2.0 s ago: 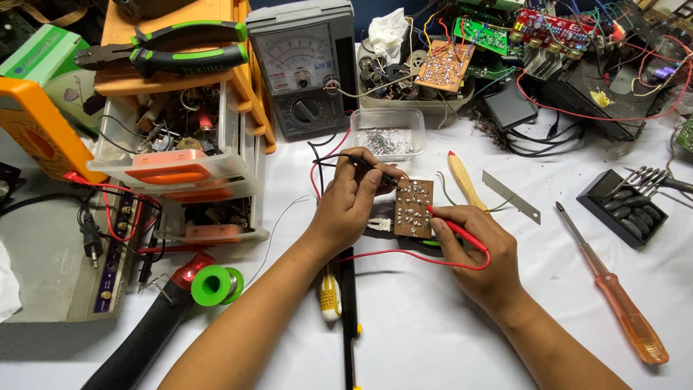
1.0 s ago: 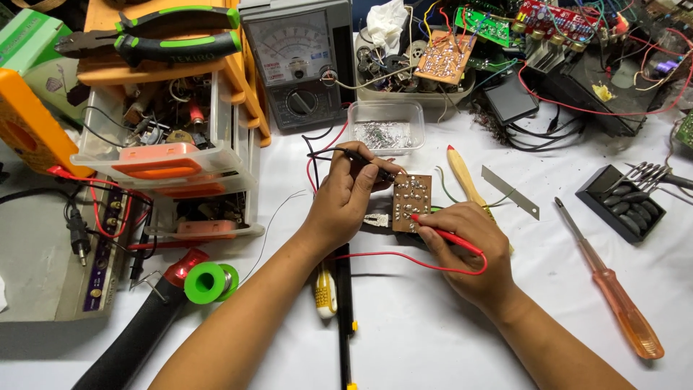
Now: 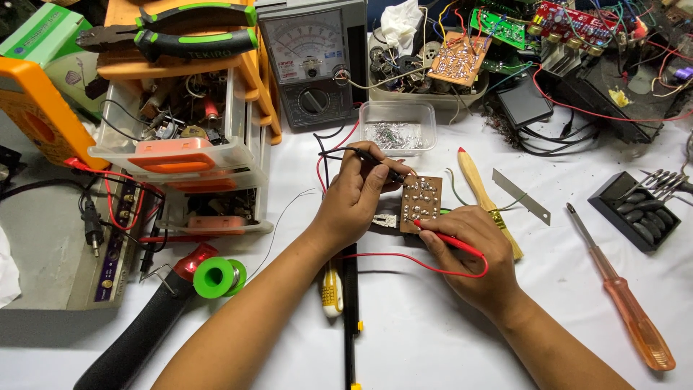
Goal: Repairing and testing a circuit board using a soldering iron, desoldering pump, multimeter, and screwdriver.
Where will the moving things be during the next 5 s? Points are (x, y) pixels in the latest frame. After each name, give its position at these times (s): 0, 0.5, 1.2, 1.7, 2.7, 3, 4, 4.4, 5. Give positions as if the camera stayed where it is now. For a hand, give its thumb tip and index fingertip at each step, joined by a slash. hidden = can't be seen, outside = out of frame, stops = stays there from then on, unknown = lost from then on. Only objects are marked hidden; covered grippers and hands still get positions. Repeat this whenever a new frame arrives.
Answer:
small brown circuit board: (421, 204) (420, 203) (420, 204) (424, 206) (420, 207) (421, 206) (418, 222) stops
red multimeter probe: (449, 239) (448, 233) (448, 232) (473, 216) (466, 216) (465, 217) (375, 300) (369, 331) (353, 256)
black multimeter probe: (378, 163) (377, 162) (377, 163) (378, 165) (377, 164) (378, 163) (322, 212) (288, 216) (296, 229)
left hand: (383, 166)/(383, 159) (382, 165)/(383, 159) (383, 167)/(385, 160) (383, 168)/(383, 162) (382, 168)/(384, 161) (383, 167)/(385, 162) (335, 222)/(348, 217) (290, 237)/(305, 214) (294, 250)/(308, 221)
right hand: (423, 232)/(422, 226) (422, 223)/(421, 219) (422, 222)/(421, 218) (449, 202)/(449, 194) (443, 205)/(444, 197) (441, 206)/(442, 198) (399, 299)/(375, 284) (402, 329)/(375, 313) (364, 266)/(349, 253)

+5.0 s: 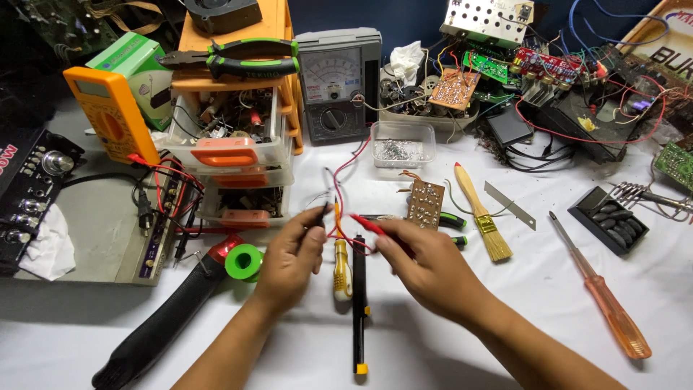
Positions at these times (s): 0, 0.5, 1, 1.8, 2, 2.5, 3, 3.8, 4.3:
red multimeter probe: (371, 226) (335, 113) (316, 146) (317, 187) (316, 193) (328, 196) (348, 197) stops
black multimeter probe: (319, 216) (331, 175) (330, 167) (329, 158) stops
stiff beige wire: (392, 105) (392, 105) (392, 105) (392, 105) (392, 105) (392, 105) (392, 105) (403, 78) (409, 65)
left hand: (319, 230)/(331, 208) (337, 238)/(327, 205) (351, 261)/(346, 236) (350, 263)/(342, 244) (352, 262)/(360, 247) unknown
right hand: (378, 239)/(365, 232) (331, 131)/(323, 134) (334, 158)/(331, 159) (348, 186)/(338, 184) (339, 187)/(338, 190) (362, 191)/(356, 193) (383, 152)/(378, 155) (378, 97)/(389, 110) (406, 59)/(425, 63)

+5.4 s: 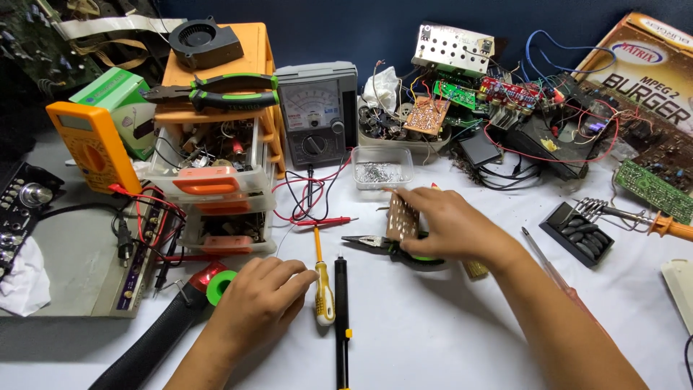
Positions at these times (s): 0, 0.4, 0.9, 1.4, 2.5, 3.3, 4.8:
small brown circuit board: (403, 219) (413, 184) (406, 222) (394, 230) (418, 211) (417, 219) (402, 267)
left hand: (299, 289)/(311, 276) (315, 328)/(295, 295) (296, 286)/(314, 249) (306, 282)/(320, 259) (304, 281)/(317, 251) (313, 281)/(322, 261) (406, 280)/(407, 250)
right hand: (403, 244)/(396, 190) (427, 184)/(406, 164) (408, 247)/(392, 197) (399, 255)/(389, 203) (428, 227)/(416, 183) (447, 229)/(413, 196) (417, 275)/(415, 278)

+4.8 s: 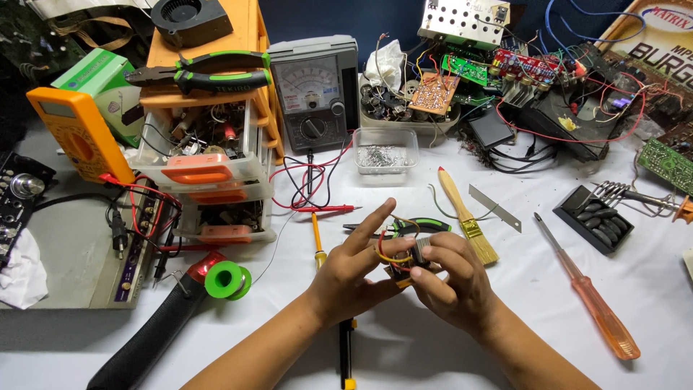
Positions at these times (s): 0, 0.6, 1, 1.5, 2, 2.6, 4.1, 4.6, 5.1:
small brown circuit board: (404, 260) (392, 236) (392, 236) (395, 231) (378, 224) (365, 212) stops
screwdriver with translucent orange handle: (585, 288) (585, 288) (585, 288) (585, 288) (585, 288) (585, 288) (448, 272) stops
left hand: (408, 274)/(409, 243) (373, 240)/(399, 227) (385, 249)/(389, 239) (380, 245)/(391, 218) (375, 240)/(375, 204) (363, 232)/(362, 198) (356, 230)/(361, 196) (357, 230)/(361, 197) (350, 233)/(361, 196)
right hand: (420, 268)/(418, 273) (399, 270)/(417, 214) (396, 274)/(418, 221) (405, 265)/(427, 215) (405, 259)/(402, 252) (513, 262)/(514, 236) (463, 298)/(451, 265) stops

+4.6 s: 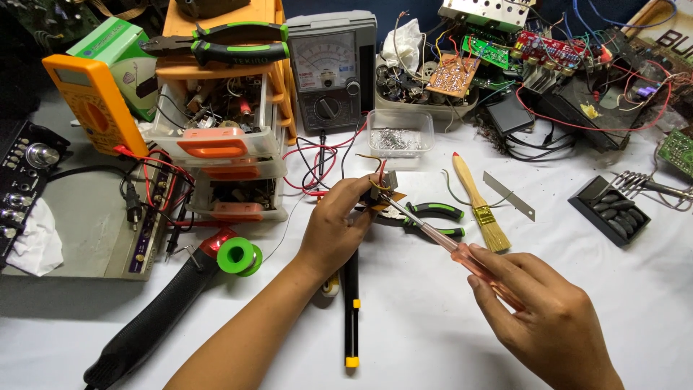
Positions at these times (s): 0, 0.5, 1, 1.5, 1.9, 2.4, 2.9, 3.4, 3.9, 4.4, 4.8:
small brown circuit board: (382, 194) (381, 194) (383, 195) (383, 193) (369, 180) (370, 181) (371, 182) (371, 180) (373, 182) stops
screwdriver with translucent orange handle: (463, 255) (462, 256) (463, 255) (465, 247) (454, 228) (452, 230) (450, 232) (452, 227) (454, 230) stops
left hand: (372, 210)/(378, 177) (364, 213)/(379, 176) (369, 212)/(381, 179) (373, 209)/(381, 178) (359, 195)/(369, 168) (355, 193)/(372, 168) (352, 192)/(372, 170) (359, 191)/(368, 164) (356, 195)/(373, 172) stops
right hand: (476, 280)/(469, 248) (476, 279)/(469, 251) (479, 280)/(466, 249) (477, 263)/(465, 242) (463, 240)/(459, 224) (458, 241)/(461, 224) (455, 243)/(462, 224) (458, 233)/(458, 220) (465, 241)/(459, 222) (466, 242)/(464, 228) (473, 244)/(461, 228)

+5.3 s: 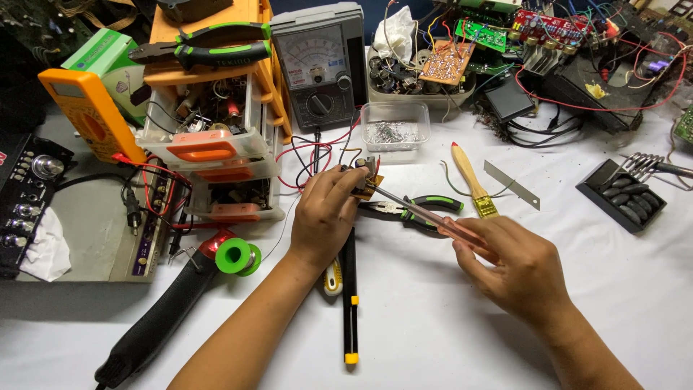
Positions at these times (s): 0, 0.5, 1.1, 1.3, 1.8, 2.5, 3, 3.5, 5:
screwdriver with translucent orange handle: (447, 226) (450, 228) (452, 229) (453, 229) (452, 228) (450, 228) (455, 230) (455, 229) (444, 274)
right hand: (461, 240)/(455, 224) (459, 248)/(460, 222) (465, 249)/(458, 223) (471, 250)/(460, 220) (465, 248)/(459, 219) (463, 247)/(456, 224) (462, 251)/(458, 219) (463, 247)/(458, 221) (393, 206)/(401, 188)

